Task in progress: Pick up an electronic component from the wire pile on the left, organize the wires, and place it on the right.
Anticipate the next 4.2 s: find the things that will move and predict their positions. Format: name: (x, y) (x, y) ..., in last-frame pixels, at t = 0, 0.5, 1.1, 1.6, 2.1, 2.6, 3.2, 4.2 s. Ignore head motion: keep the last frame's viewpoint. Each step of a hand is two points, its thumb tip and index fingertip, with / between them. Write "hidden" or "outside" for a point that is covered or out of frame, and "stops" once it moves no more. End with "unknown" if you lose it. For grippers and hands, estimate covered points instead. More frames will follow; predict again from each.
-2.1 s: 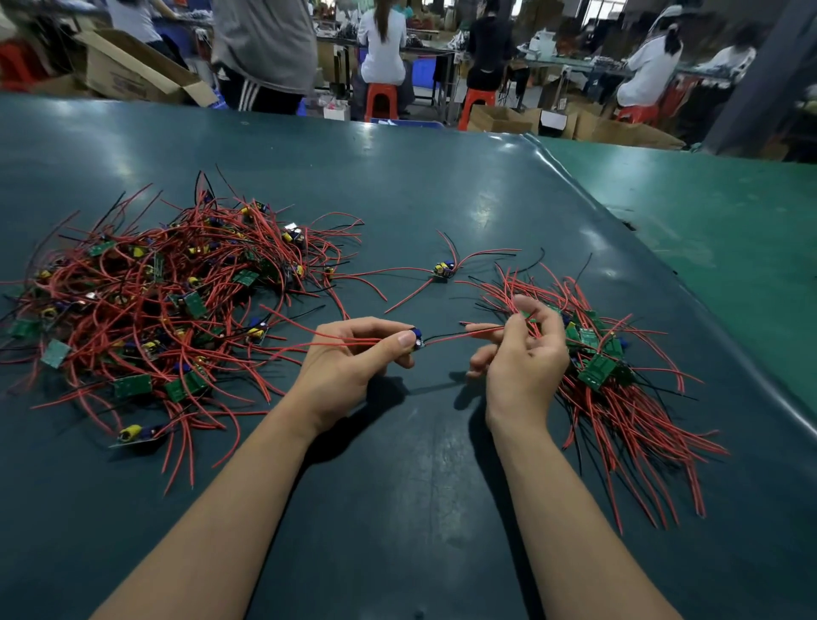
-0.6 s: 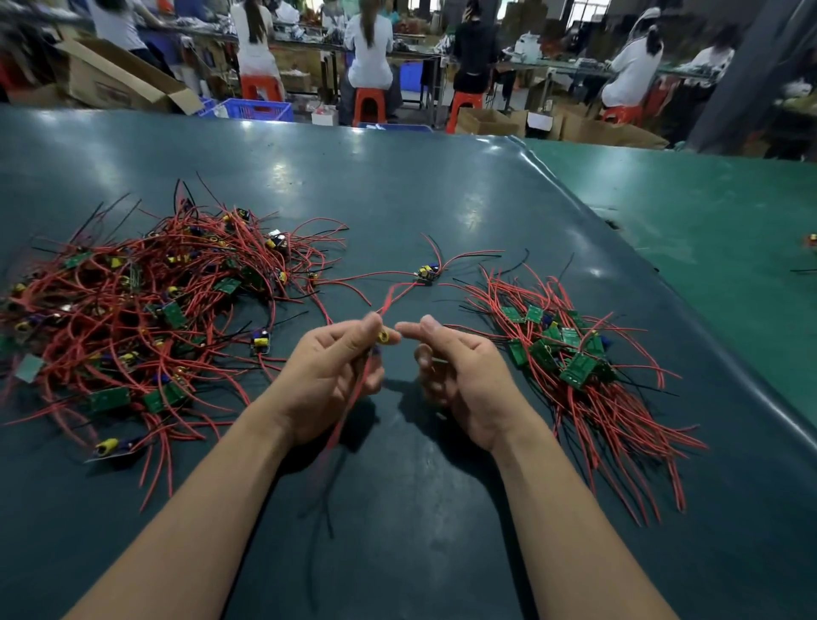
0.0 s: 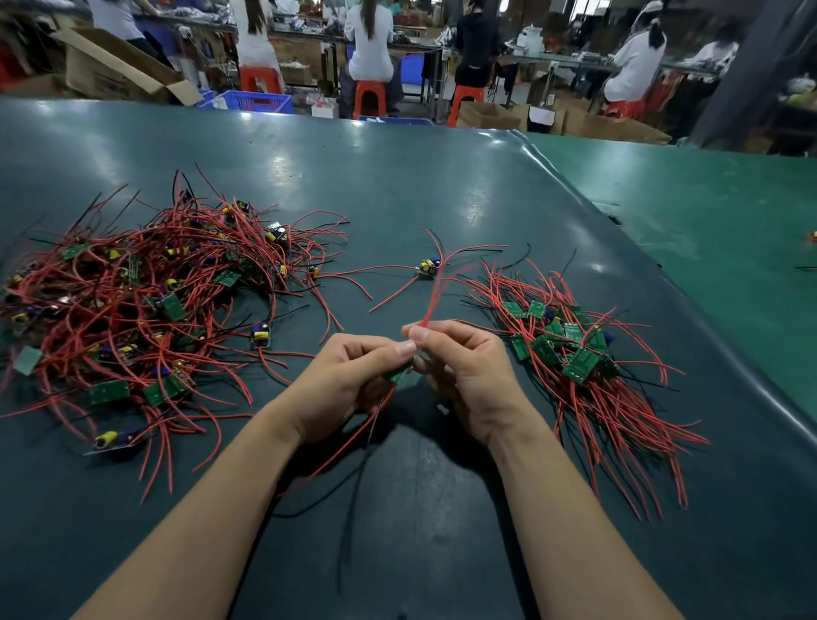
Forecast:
small green circuit board with red wires: (401, 371) (395, 386) (397, 396) (389, 400) (398, 402) (388, 398) (399, 344) (556, 306)
left hand: (412, 348)/(421, 375) (412, 362)/(420, 392) (415, 374)/(425, 396) (413, 378)/(421, 402) (419, 375)/(427, 404) (415, 380)/(415, 408) (395, 327)/(422, 317) (282, 283)/(308, 298)
right hand: (403, 335)/(401, 333) (442, 315)/(440, 303) (449, 312)/(444, 294) (468, 295)/(458, 315) (446, 318)/(428, 322) (459, 311)/(434, 309) (388, 358)/(408, 387) (521, 297)/(530, 298)

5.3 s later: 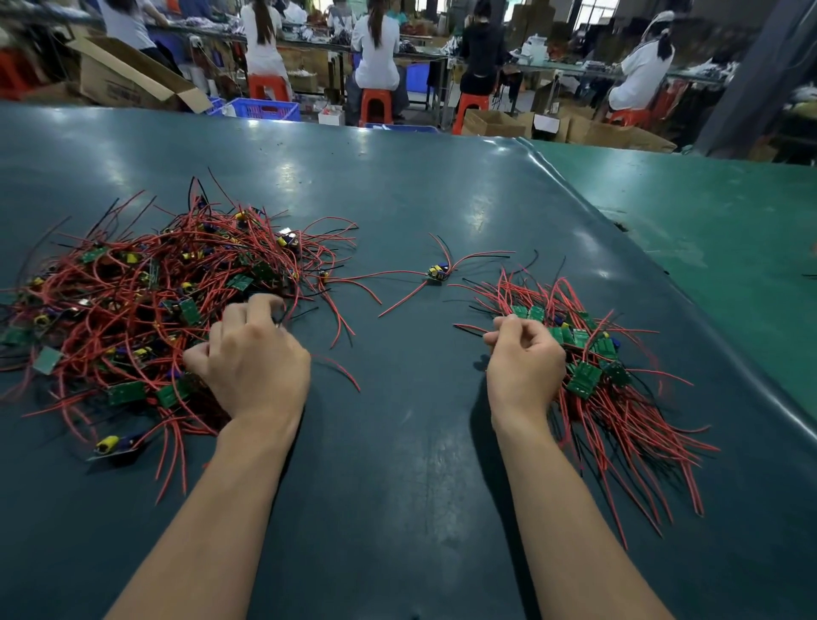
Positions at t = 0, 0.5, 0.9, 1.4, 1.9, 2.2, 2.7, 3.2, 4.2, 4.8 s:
small green circuit board with red wires: hidden (417, 326) (449, 302) (423, 315) (413, 324) (414, 335) (412, 339) (411, 338) (410, 335) (356, 298)
left hand: (274, 329)/(268, 300) (400, 328)/(415, 308) (446, 367)/(427, 315) (408, 320)/(404, 312) (413, 326)/(421, 328) (421, 333)/(425, 344) (418, 337)/(420, 350) (417, 337)/(422, 350) (414, 336)/(420, 344) (362, 300)/(352, 305)
right hand: (513, 319)/(492, 326) (421, 323)/(409, 324) (461, 309)/(452, 311) (432, 317)/(428, 325) (427, 316)/(421, 329) (467, 306)/(469, 307) (500, 310)/(500, 300) (505, 313)/(512, 308) (489, 305)/(492, 313) (471, 315)/(475, 314)

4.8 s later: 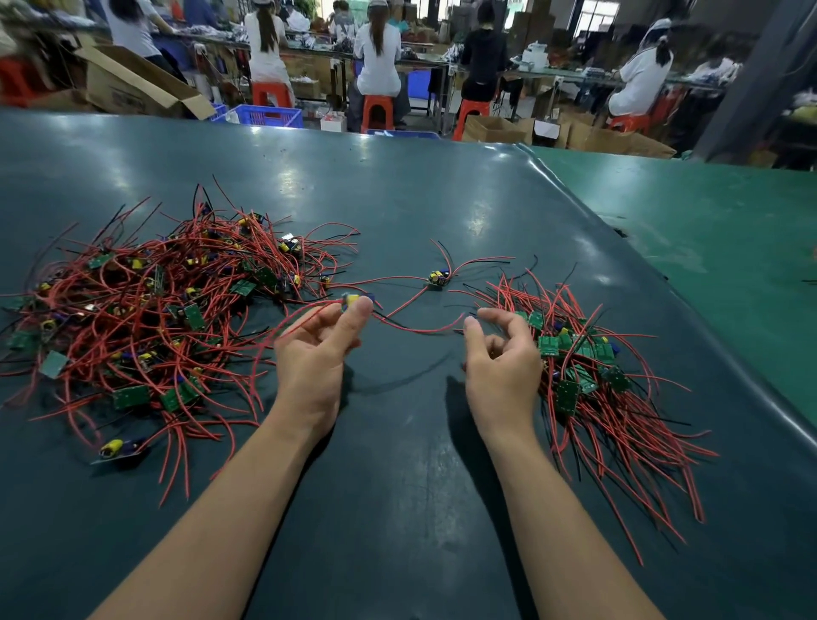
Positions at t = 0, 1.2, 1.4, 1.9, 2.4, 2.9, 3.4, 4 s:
small green circuit board with red wires: (356, 303) (423, 345) (433, 342) (467, 311) (459, 326) (455, 341) (434, 362) (419, 388)
left hand: (362, 304)/(353, 310) (414, 344)/(410, 345) (420, 346)/(435, 358) (390, 335)/(434, 355) (432, 384)/(447, 367) (422, 375)/(466, 401) (428, 351)/(441, 374) (432, 378)/(426, 386)
right hand: (470, 320)/(474, 318) (435, 327)/(411, 325) (439, 322)/(421, 323) (474, 317)/(468, 317) (471, 318)/(462, 312) (456, 324)/(446, 319) (439, 320)/(429, 325) (465, 313)/(469, 323)

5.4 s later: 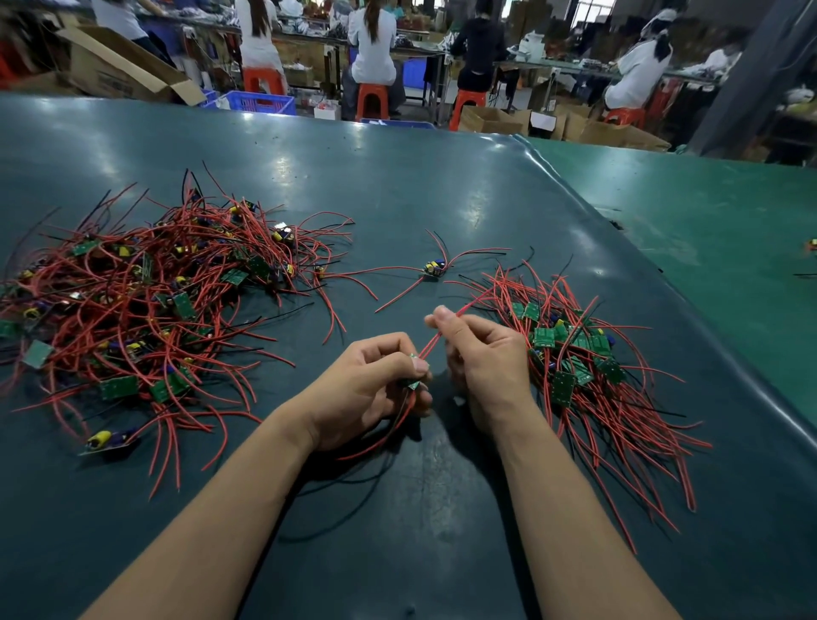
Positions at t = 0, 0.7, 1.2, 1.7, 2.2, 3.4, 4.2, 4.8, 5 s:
small green circuit board with red wires: (412, 382) (407, 328) (485, 303) hidden hidden hidden hidden hidden hidden
left hand: (427, 369)/(412, 374) (408, 327)/(432, 315) (393, 333)/(418, 321) (354, 314)/(363, 306) (303, 323)/(290, 296) (264, 334)/(227, 311) (234, 315)/(225, 288) (416, 349)/(421, 310) (410, 346)/(417, 310)
right hand: (437, 311)/(427, 326) (416, 325)/(407, 372) (477, 300)/(466, 334) (512, 303)/(478, 319) (496, 318)/(495, 345) (436, 330)/(460, 371) (443, 326)/(452, 366) (408, 332)/(395, 327) (423, 319)/(415, 310)

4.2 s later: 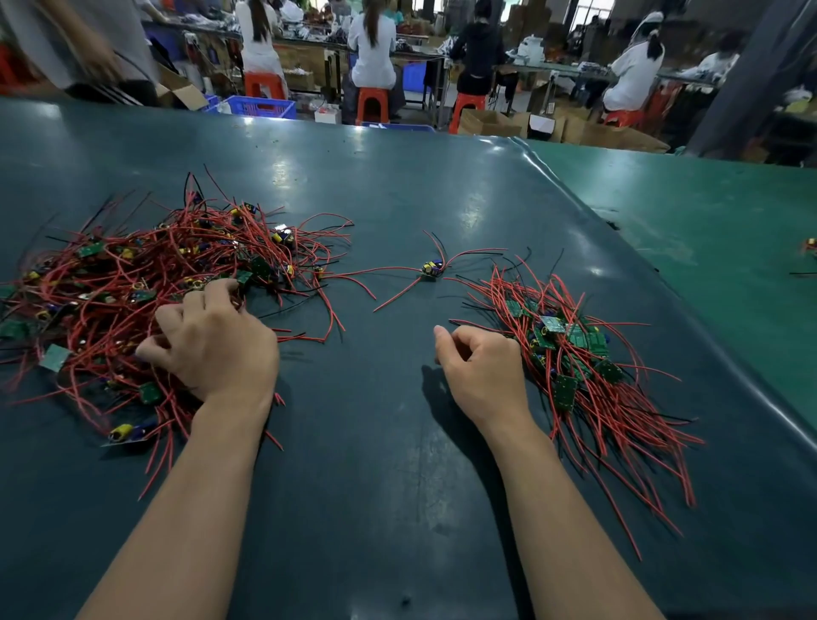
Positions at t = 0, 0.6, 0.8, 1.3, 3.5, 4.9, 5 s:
small green circuit board with red wires: hidden hidden hidden (415, 328) (361, 263) (394, 278) (394, 278)
small green circuit board with red wires: hidden (279, 338) (279, 338) (279, 338) hidden (403, 317) (406, 317)
left hand: (233, 315)/(225, 288) (411, 346)/(417, 308) (405, 343)/(413, 308) (407, 329)/(408, 334) (389, 338)/(394, 345) (398, 330)/(400, 307) (400, 333)/(399, 314)
right hand: (439, 324)/(448, 364) (404, 329)/(390, 325) (419, 317)/(411, 308) (419, 318)/(412, 312) (362, 252)/(358, 253) (421, 314)/(414, 295) (422, 313)/(416, 298)

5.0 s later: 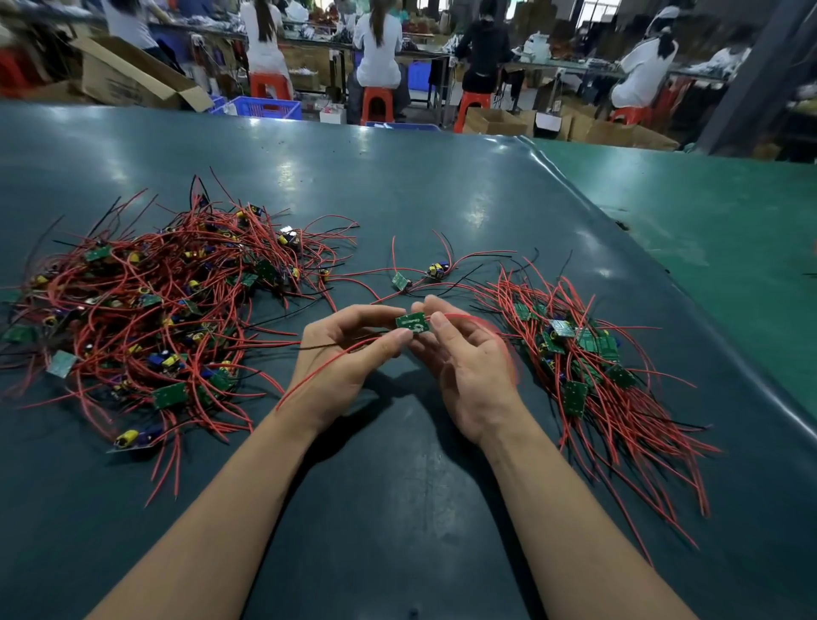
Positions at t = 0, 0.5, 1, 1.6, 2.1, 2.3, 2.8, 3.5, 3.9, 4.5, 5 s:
small green circuit board with red wires: (412, 322) (412, 338) (415, 347) (417, 350) (400, 328) (404, 332) (408, 339) (354, 341) (400, 401) (390, 391) (378, 394)
left hand: (406, 338)/(405, 319) (408, 343)/(410, 335) (408, 348)/(412, 344) (408, 350)/(412, 349) (393, 331)/(397, 326) (393, 334)/(398, 327) (401, 340)/(406, 333) (356, 289)/(374, 318) (435, 362)/(429, 391) (424, 353)/(420, 391) (415, 366)/(407, 396)
right hand: (428, 318)/(422, 303) (458, 306)/(448, 305) (492, 302)/(476, 300) (517, 308)/(507, 298) (554, 282)/(507, 287) (433, 316)/(422, 319) (513, 298)/(500, 320) (433, 315)/(408, 338) (413, 334)/(397, 349) (451, 304)/(449, 310) (459, 308)/(462, 311)

